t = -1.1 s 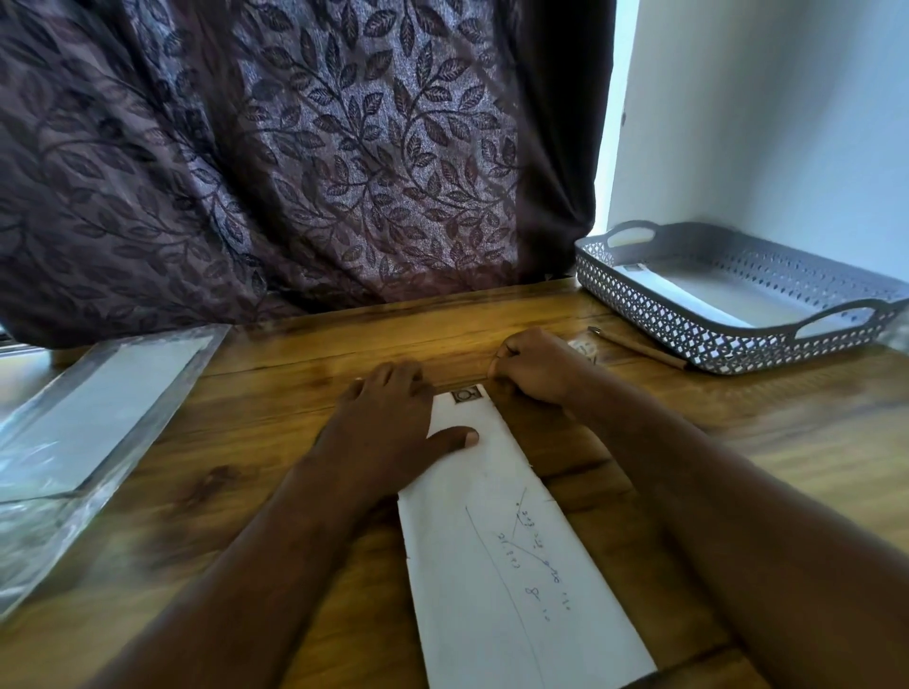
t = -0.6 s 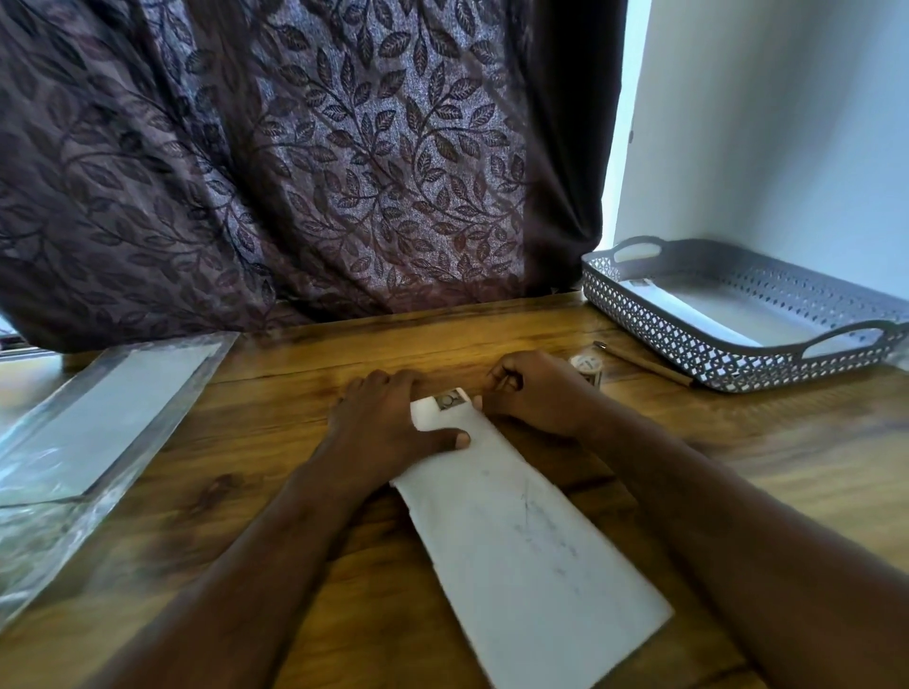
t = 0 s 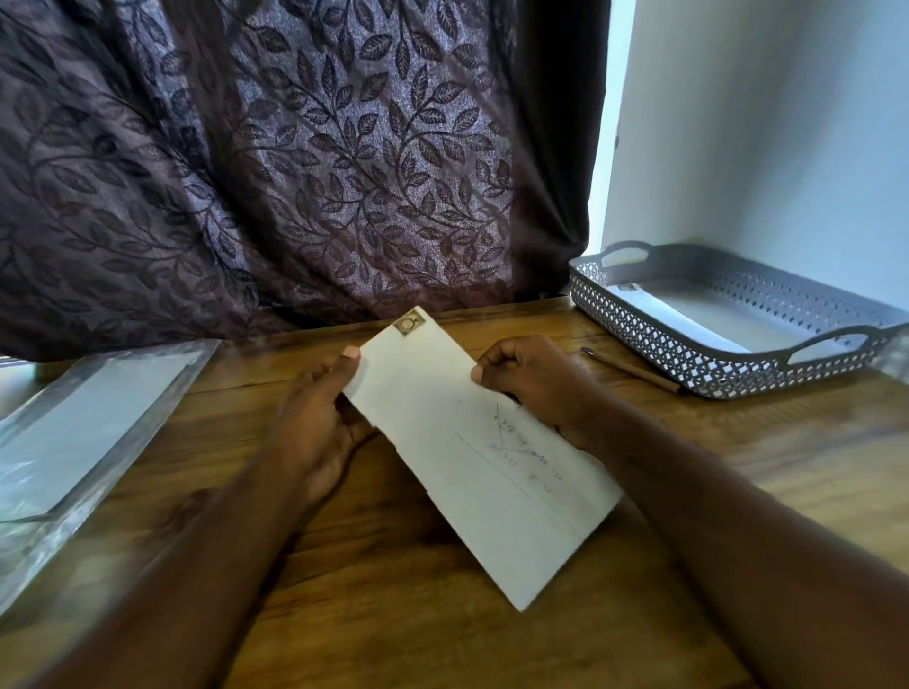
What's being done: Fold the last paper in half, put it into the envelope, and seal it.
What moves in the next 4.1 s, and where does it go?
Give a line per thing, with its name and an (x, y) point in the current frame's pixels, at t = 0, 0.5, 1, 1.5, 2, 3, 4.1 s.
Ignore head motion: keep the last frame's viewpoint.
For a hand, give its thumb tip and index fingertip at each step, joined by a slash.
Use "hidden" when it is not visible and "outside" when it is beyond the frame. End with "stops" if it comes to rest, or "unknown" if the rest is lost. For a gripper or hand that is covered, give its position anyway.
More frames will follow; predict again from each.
white stamped envelope: (476, 448) (431, 394) (546, 339) (704, 289) (690, 315) stops
small roll of stamps: (574, 375) (574, 375) (574, 375) (574, 375) (574, 375) (575, 374) (619, 372)
brown pen: (632, 371) (632, 371) (632, 371) (632, 371) (632, 371) hidden (702, 404)
left hand: (358, 352)/(370, 356) (390, 378)/(391, 365) (517, 389)/(520, 382) (738, 409)/(733, 400) (735, 415)/(731, 397) (582, 374)/(550, 335) (644, 392)/(618, 358)
right hand: (469, 373)/(477, 382) (494, 411)/(503, 416) (642, 362)/(630, 353) (788, 307)/(782, 299) (748, 322)/(751, 327) (612, 385)/(597, 361) (689, 413)/(684, 410)

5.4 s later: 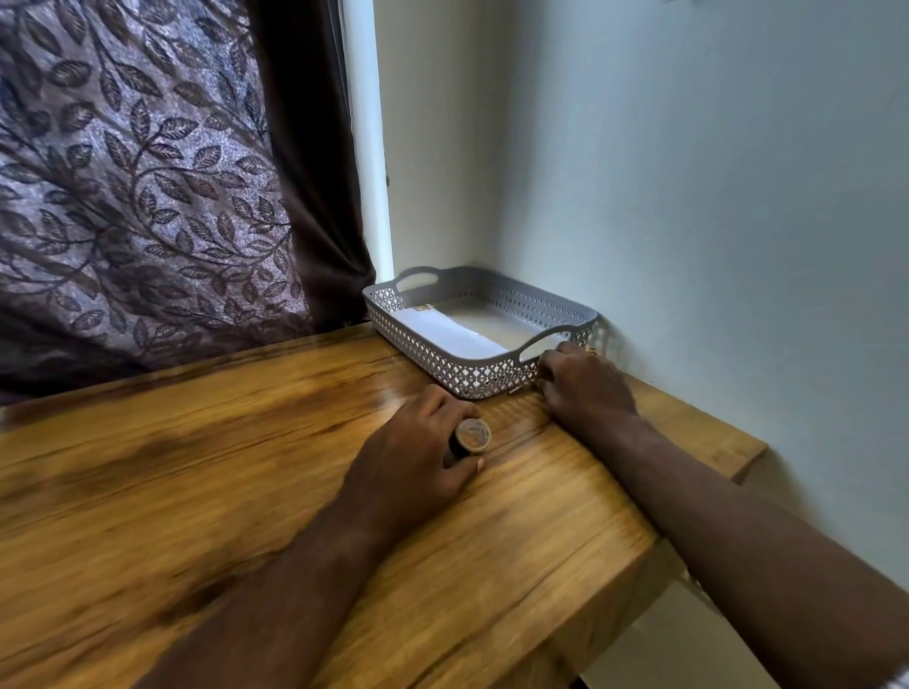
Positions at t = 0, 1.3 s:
small roll of stamps: (470, 438) (560, 376)
left hand: (489, 459)/(482, 408) (485, 426)/(474, 371)
right hand: (539, 379)/(541, 371) (551, 377)/(569, 370)

